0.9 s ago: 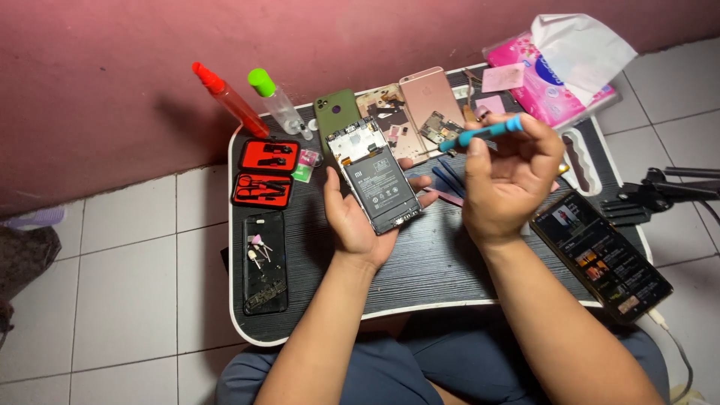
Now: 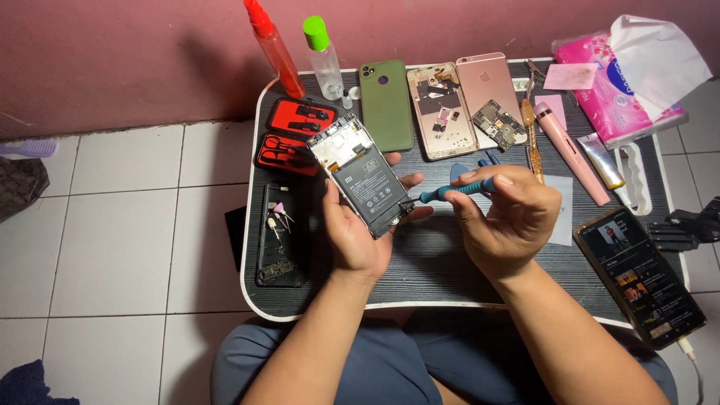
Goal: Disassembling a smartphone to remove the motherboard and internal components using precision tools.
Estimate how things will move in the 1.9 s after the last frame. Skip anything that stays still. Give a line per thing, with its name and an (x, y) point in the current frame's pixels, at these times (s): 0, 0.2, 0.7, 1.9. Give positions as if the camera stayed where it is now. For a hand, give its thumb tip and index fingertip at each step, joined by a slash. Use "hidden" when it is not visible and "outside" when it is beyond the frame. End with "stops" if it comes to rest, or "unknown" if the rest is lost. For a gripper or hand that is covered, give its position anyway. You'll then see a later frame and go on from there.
right hand: (455, 197)/(502, 182) (455, 197)/(503, 182) (443, 199)/(482, 189) (462, 192)/(479, 177)

